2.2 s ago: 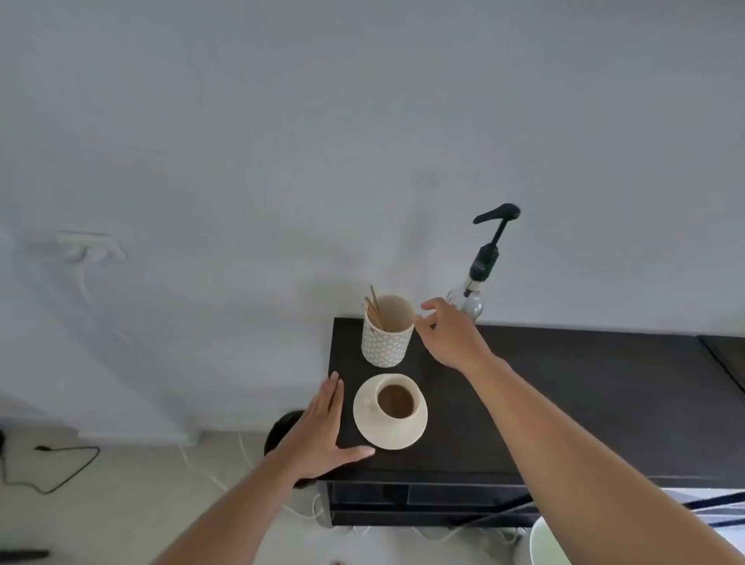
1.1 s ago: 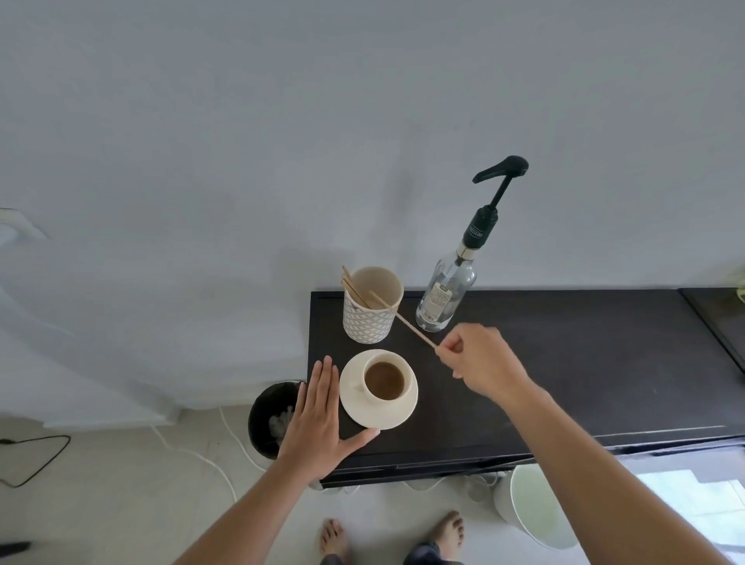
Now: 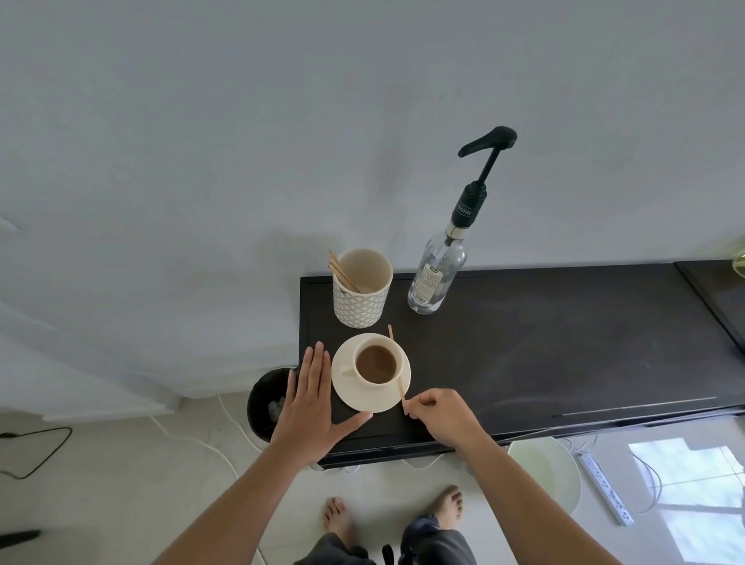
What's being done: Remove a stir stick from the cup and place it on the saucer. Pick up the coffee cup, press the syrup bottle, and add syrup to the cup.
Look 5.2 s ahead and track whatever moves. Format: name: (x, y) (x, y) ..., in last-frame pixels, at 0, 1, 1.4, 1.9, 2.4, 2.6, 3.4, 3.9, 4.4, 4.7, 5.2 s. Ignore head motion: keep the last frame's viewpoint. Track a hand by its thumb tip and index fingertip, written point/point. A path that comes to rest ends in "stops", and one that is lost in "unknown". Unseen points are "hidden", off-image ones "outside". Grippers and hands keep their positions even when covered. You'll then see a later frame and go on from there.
white coffee cup: (376, 363) (376, 363) (397, 325) (418, 210) (444, 176) stops
left hand: (368, 410)/(325, 350) (392, 389)/(372, 346) (416, 350)/(388, 305) (445, 228)/(410, 185) (475, 187)/(436, 151) (475, 192)/(440, 155) (471, 192)/(437, 155) (471, 194)/(436, 155) (476, 193)/(445, 158) stops
right hand: (405, 400)/(406, 411) (485, 252)/(502, 238) (532, 113)/(535, 116) (513, 105)/(469, 134) (512, 112)/(472, 140) (512, 114)/(471, 143) (504, 113)/(472, 125) (504, 113)/(475, 121) (500, 115)/(478, 129) (496, 123)/(474, 134) (497, 114)/(481, 138)

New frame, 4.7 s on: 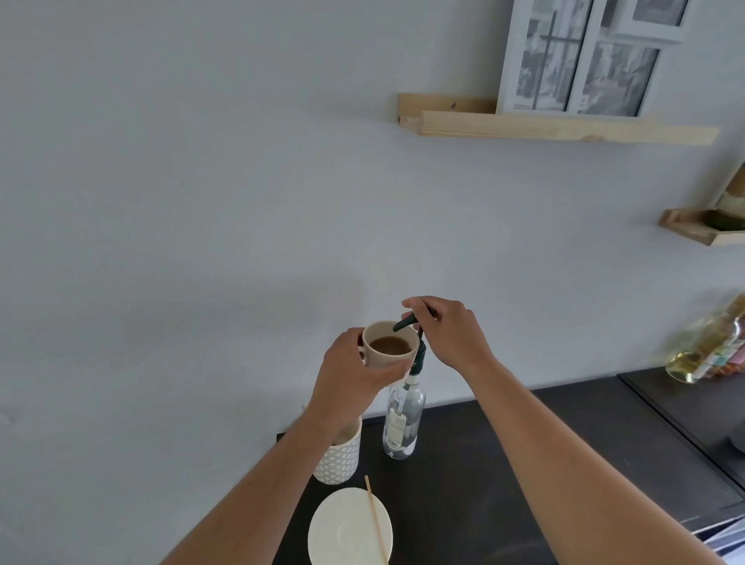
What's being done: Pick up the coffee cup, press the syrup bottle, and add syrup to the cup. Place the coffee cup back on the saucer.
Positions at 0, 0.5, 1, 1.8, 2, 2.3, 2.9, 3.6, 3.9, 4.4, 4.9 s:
white coffee cup: (389, 345) (388, 342) (387, 348) (382, 354) (380, 359) (370, 390) (331, 491) (342, 520) (350, 519) stops
left hand: (409, 356)/(383, 332) (406, 355)/(381, 330) (407, 359)/(382, 335) (400, 366)/(375, 340) (398, 372)/(373, 345) (388, 407)/(362, 374) (353, 519)/(322, 471) (359, 549)/(329, 501) (368, 546)/(337, 498) outside/(292, 511) outside/(296, 515)
right hand: (416, 300)/(404, 307) (415, 294)/(409, 308) (417, 300)/(403, 305) (416, 294)/(403, 298) (420, 301)/(410, 291) (437, 329)/(433, 320) (419, 486)/(421, 469) (401, 527)/(410, 484) (401, 527)/(409, 484) (402, 529)/(408, 487) (378, 560)/outside

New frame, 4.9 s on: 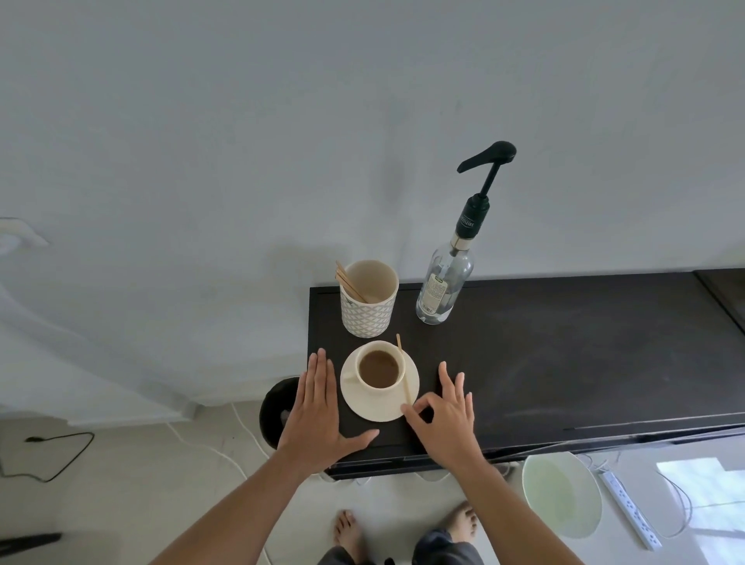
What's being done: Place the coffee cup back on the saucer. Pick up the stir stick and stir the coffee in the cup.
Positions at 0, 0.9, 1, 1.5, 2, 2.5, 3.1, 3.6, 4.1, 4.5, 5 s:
wooden stir stick: (404, 375) (388, 360) (384, 360) (381, 363) (394, 352) (376, 345) (384, 359) (388, 343) (392, 339) (399, 352) (399, 348)
right hand: (402, 403)/(411, 417) (405, 357)/(404, 352) (395, 353)/(396, 349) (393, 347)/(393, 352) (407, 329)/(410, 337) (398, 333)/(393, 337) (399, 329)/(401, 340) (406, 324)/(404, 332) (408, 324)/(405, 332) (419, 326)/(412, 337) (420, 330)/(419, 340)

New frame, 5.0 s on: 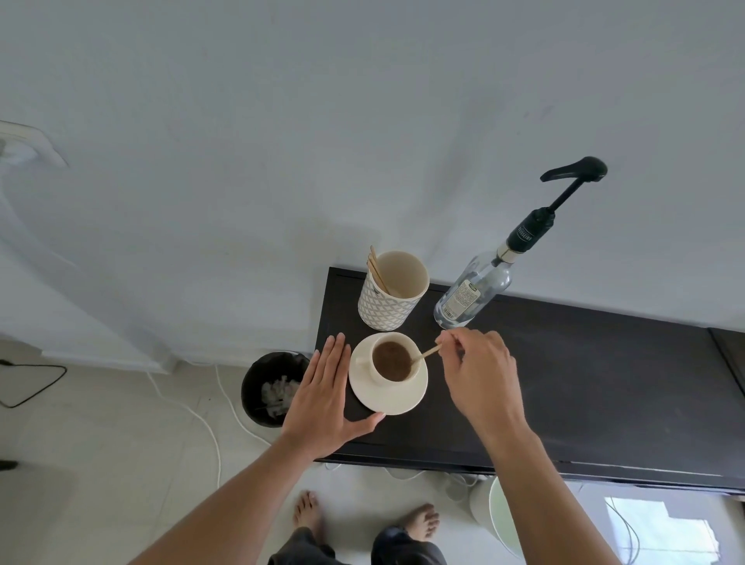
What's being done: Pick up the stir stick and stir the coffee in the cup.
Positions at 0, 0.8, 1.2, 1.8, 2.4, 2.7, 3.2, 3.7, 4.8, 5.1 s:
wooden stir stick: (428, 352) (427, 358) (418, 362) (409, 345) (427, 355) (416, 361) (422, 341) (415, 358) (423, 339) (427, 344)
right hand: (449, 337)/(444, 346) (445, 342)/(441, 346) (435, 344)/(430, 348) (428, 340)/(419, 342) (445, 337)/(440, 343) (434, 343)/(428, 350) (438, 333)/(431, 336) (432, 330)/(431, 341) (440, 331)/(434, 333) (445, 333)/(442, 335)

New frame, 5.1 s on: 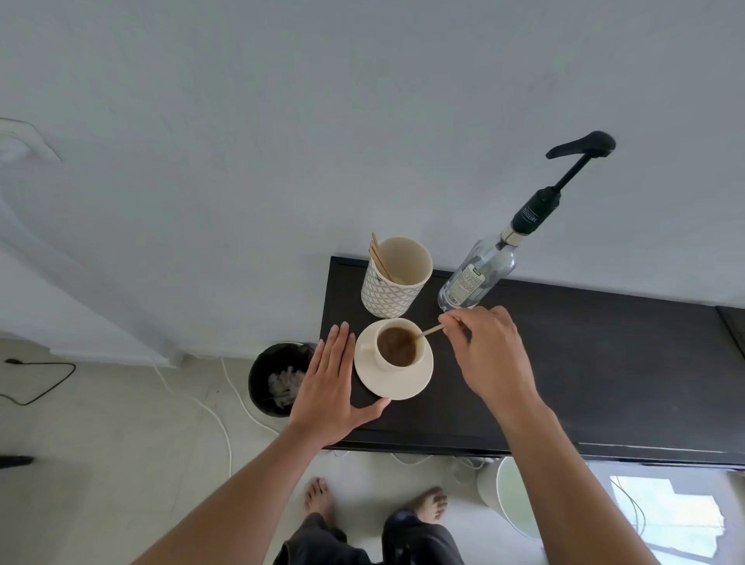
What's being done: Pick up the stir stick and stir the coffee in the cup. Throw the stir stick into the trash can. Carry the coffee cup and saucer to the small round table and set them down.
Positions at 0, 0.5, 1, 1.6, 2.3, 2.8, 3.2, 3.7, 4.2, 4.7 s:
wooden stir stick: (432, 330) (420, 345) (428, 335) (417, 305) (274, 315) (255, 334) hidden hidden hidden hidden
left hand: (389, 395)/(349, 331) (388, 394)/(350, 332) (363, 354)/(348, 327) (398, 316)/(401, 312) (264, 338)/(266, 342) (247, 356)/(248, 364) (249, 349)/(248, 362) (243, 346)/(252, 366) (255, 340)/(263, 351) (324, 315)/(326, 321)
right hand: (449, 318)/(447, 321) (444, 328)/(443, 328) (457, 316)/(453, 318) (432, 288)/(424, 295) (302, 364)/(316, 330) (307, 373)/(323, 333) (308, 374)/(323, 333) (308, 374)/(323, 333) (302, 363)/(322, 327) (386, 317)/(394, 293)

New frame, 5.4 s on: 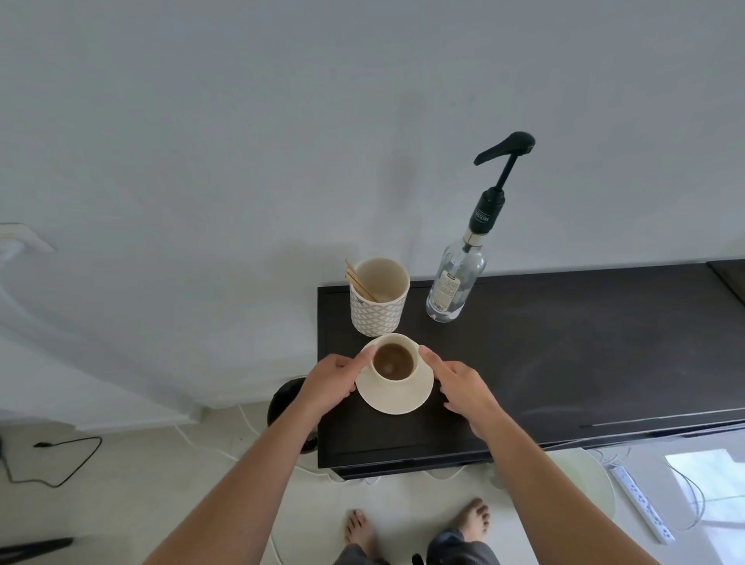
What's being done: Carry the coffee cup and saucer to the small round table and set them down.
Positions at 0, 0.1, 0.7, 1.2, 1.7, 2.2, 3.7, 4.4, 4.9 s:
white coffee cup: (393, 360) (394, 360) (399, 367) (400, 366) (383, 371) (313, 413) outside hidden hidden
white saucer: (393, 375) (394, 375) (396, 378) (400, 377) (386, 379) (321, 420) outside hidden hidden
left hand: (375, 344)/(361, 378) (375, 343)/(362, 371) (380, 352)/(366, 364) (386, 350)/(372, 361) (359, 361)/(362, 370) (280, 421)/(293, 425) unknown
right hand: (422, 347)/(428, 375) (420, 344)/(431, 369) (425, 352)/(431, 364) (425, 353)/(422, 372) (403, 352)/(407, 364) (326, 384)/(337, 398) outside unknown

